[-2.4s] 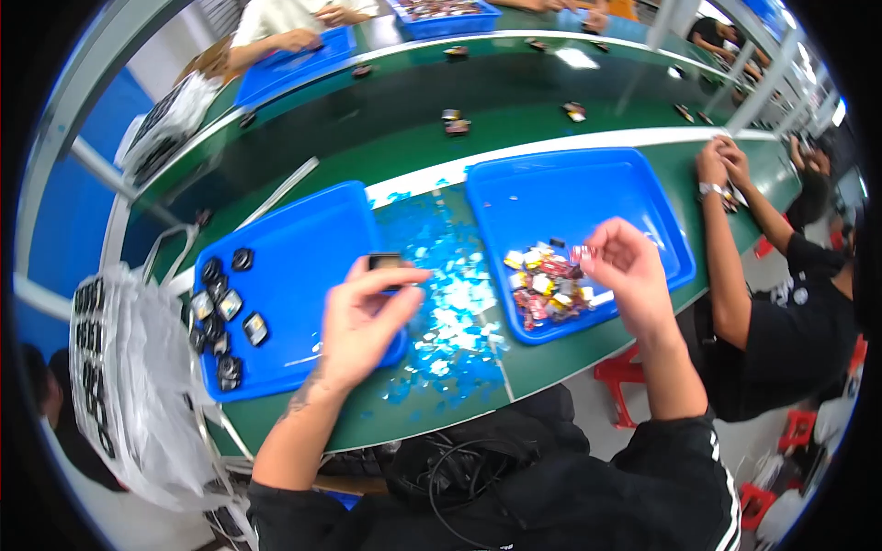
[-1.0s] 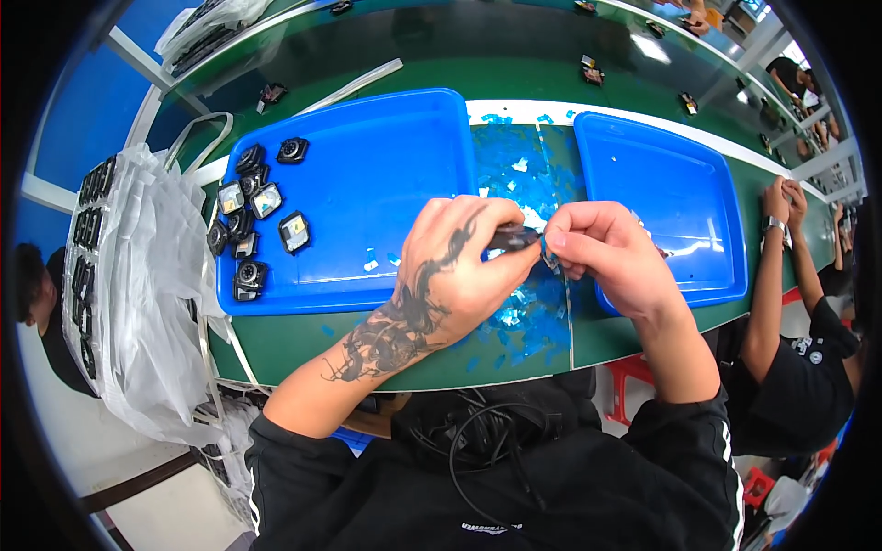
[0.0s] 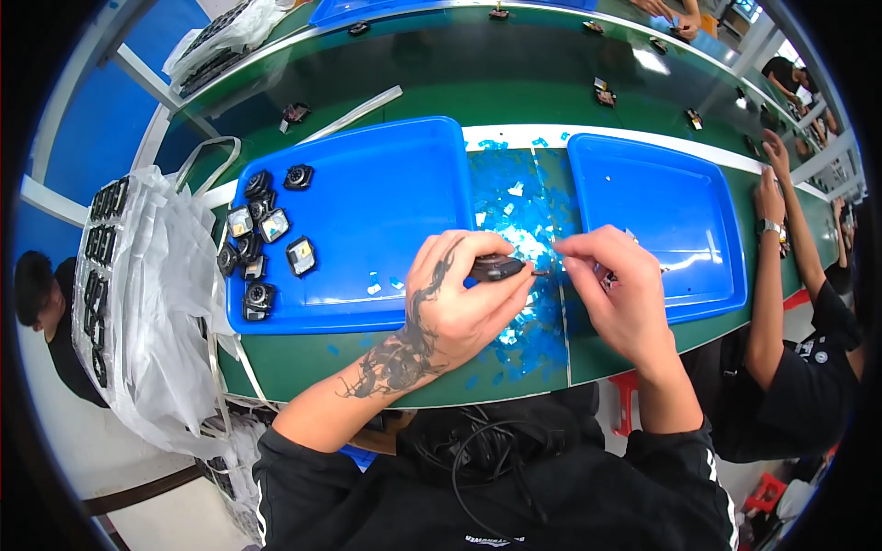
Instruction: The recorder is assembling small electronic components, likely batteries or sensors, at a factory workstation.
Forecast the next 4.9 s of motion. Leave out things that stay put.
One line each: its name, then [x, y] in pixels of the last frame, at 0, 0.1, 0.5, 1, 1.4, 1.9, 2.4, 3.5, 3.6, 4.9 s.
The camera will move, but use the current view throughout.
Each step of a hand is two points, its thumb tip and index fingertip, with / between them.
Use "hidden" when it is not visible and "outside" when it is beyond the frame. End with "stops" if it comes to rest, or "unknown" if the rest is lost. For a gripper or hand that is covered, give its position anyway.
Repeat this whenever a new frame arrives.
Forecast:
black smartwatch case: [496, 267] [504, 280] [505, 290] [516, 252] [523, 240] [538, 250] [538, 244] [546, 254] [546, 253] [551, 81]
red circuit board with battery: [539, 273] [546, 280] [546, 280] [523, 279] [525, 286] [535, 292] [545, 285] [558, 283] [556, 283] [537, 88]
left hand: [517, 282]/[527, 272] [517, 283]/[526, 275] [516, 278]/[525, 273] [519, 266]/[521, 204] [527, 272]/[537, 226] [530, 283]/[548, 233] [523, 261]/[528, 215] [533, 294]/[549, 252] [534, 294]/[550, 252] [314, 267]/[294, 243]
right hand: [569, 271]/[562, 254] [563, 277]/[556, 250] [550, 298]/[556, 259] [550, 278]/[549, 260] [541, 264]/[545, 256] [543, 271]/[549, 265] [551, 258]/[566, 240] [555, 281]/[575, 252] [556, 281]/[577, 252] [539, 104]/[554, 81]

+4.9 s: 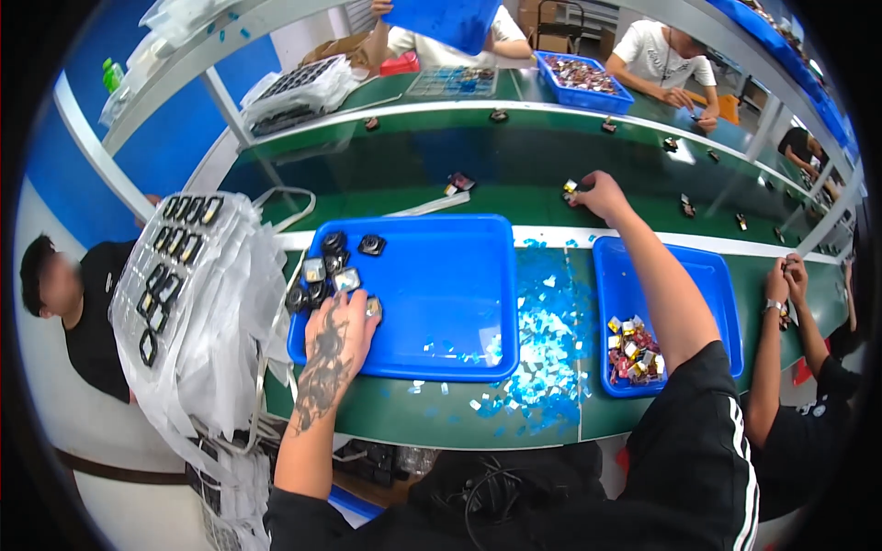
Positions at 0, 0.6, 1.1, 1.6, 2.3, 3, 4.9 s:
black smartwatch case: [583, 186] [612, 210] stops
red circuit board with battery: [571, 191] [611, 204] stops
black smartwatch case: [372, 309] [494, 290] [527, 299] [524, 302] [553, 322] [544, 329] [563, 323]
red circuit board with battery: hidden hidden [649, 292] [664, 296] [582, 349] [565, 347] [566, 353]
left hand: [371, 319]/[358, 296] [489, 280]/[491, 272] [525, 308]/[535, 279] [521, 312]/[536, 293] [566, 371]/[574, 353] [555, 361]/[560, 346] [556, 345]/[568, 303]
right hand: [572, 204]/[585, 184] [621, 316]/[621, 303] [658, 288]/[659, 282] [675, 304]/[680, 296] [590, 353]/[587, 335] [569, 330]/[569, 340] [573, 330]/[590, 320]

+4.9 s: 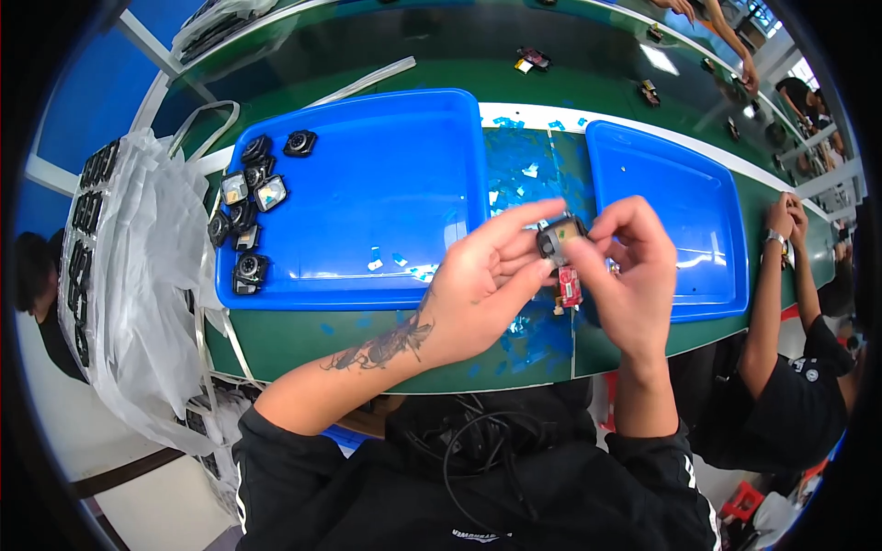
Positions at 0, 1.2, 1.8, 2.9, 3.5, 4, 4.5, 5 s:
black smartwatch case: [561, 238] [547, 258] [559, 248] [546, 70] [597, 75] stops
red circuit board with battery: [568, 287] [570, 291] [568, 280] [525, 66] [587, 66] stops
black smartwatch case: [270, 193] [270, 193] [270, 193] [272, 194] [540, 241] [515, 214] [522, 234] [513, 232]
red circuit board with battery: hidden hidden hidden hidden hidden [673, 250] [569, 274] [554, 277]
left hand: [547, 265]/[562, 207] [540, 289]/[543, 281] [550, 279]/[568, 240] [276, 204]/[265, 183] [518, 233]/[524, 218] [501, 233]/[519, 202] [560, 271]/[566, 258] [546, 274]/[553, 268]
right hand: [569, 245]/[593, 233] [570, 290]/[579, 265] [564, 269]/[589, 243] [533, 76]/[552, 57] [554, 256]/[539, 253] [687, 257]/[688, 257] [572, 285]/[580, 273] [555, 290]/[569, 275]

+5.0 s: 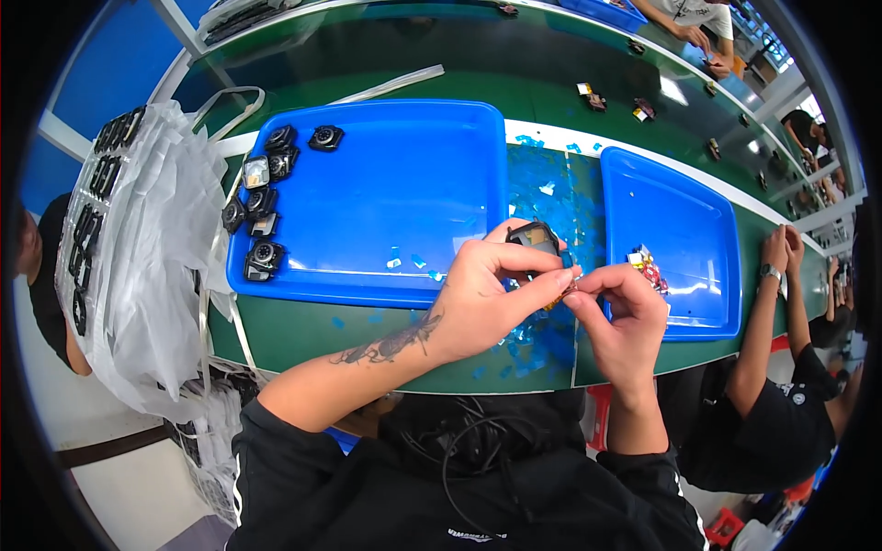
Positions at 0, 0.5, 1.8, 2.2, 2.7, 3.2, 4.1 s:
black smartwatch case: [533, 241] [537, 245] [565, 243] [567, 244] [571, 252] [573, 242] [554, 266]
red circuit board with battery: [566, 287] [543, 287] [563, 291] [562, 293] [564, 303] [558, 286] [571, 302]
left hand: [560, 283]/[566, 278] [555, 292]/[558, 283] [544, 277]/[561, 215] [544, 280]/[561, 223] [543, 284]/[562, 230] [541, 266]/[562, 218] [537, 299]/[557, 283]
right hand: [566, 299]/[580, 286] [571, 272]/[578, 262] [565, 266]/[570, 250] [562, 267]/[567, 255] [562, 274]/[582, 272] [564, 300]/[579, 275] [580, 303]/[581, 292]

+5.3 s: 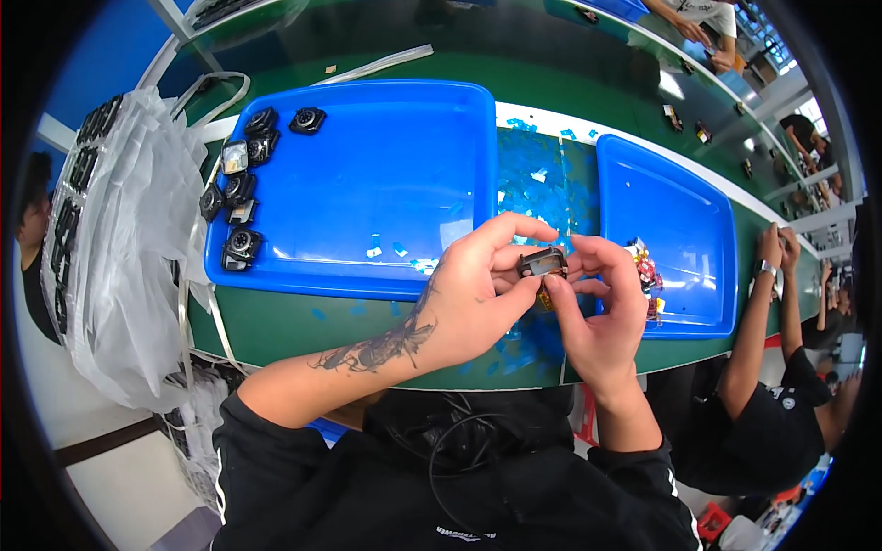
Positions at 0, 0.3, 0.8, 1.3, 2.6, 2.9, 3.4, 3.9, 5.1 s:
black smartwatch case: [542, 263] [503, 260] [537, 64] [681, 125] stops
red circuit board with battery: [547, 292] [516, 296] [529, 70] [675, 118] stops
black smartwatch case: hidden hidden hidden hidden [512, 214] [539, 214] [505, 207] [512, 213] [627, 306]
red circuit board with battery: hidden hidden hidden hidden hidden [653, 264] [660, 271] [663, 262] [665, 331]
left hand: [538, 285]/[553, 232] [529, 266]/[540, 195] unknown
right hand: [552, 281]/[575, 239] [561, 254]/[570, 209] [533, 72]/[544, 63] [627, 147]/[622, 135] [671, 263]/[669, 249] [658, 275]/[656, 257] [670, 265]/[675, 247] [680, 267]/[687, 259] [678, 329]/[681, 316]

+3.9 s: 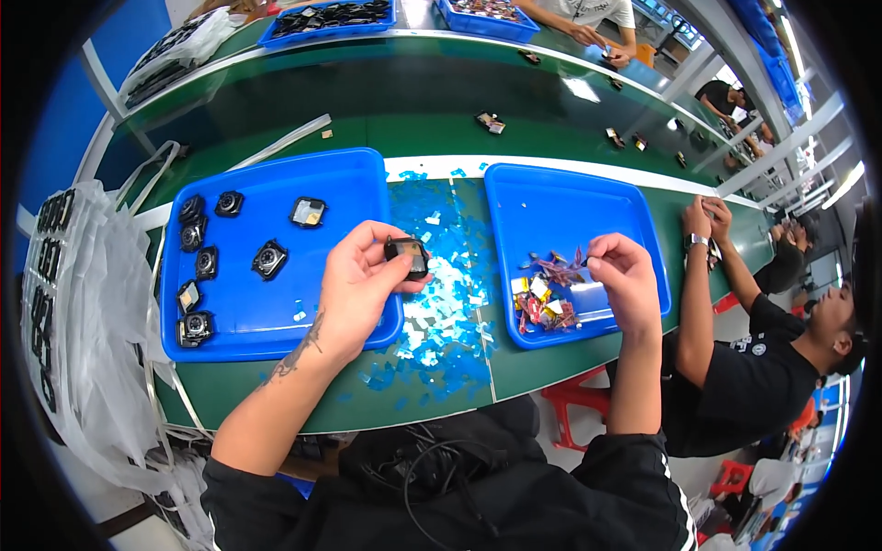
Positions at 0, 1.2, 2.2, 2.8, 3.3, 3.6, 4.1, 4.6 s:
black smartwatch case: [407, 258] [529, 315] [499, 322] [437, 311] [423, 307] [436, 288] [450, 271] [455, 273]
red circuit board with battery: [568, 266] [573, 327] [542, 308] [483, 301] [473, 291] [512, 300] [458, 300] [458, 309]
left hand: [409, 253]/[408, 242] [557, 337]/[563, 331] [530, 327]/[531, 315] [471, 316]/[474, 304] [465, 307]/[468, 302] [447, 287]/[460, 261] [443, 295]/[450, 244] [446, 304]/[456, 255]
right hand: [586, 266]/[592, 256] [585, 323]/[587, 310] [545, 310]/[552, 299] [475, 347]/[486, 345] [488, 291]/[477, 263] [509, 297]/[509, 279] [465, 294]/[465, 273] [462, 291]/[463, 282]

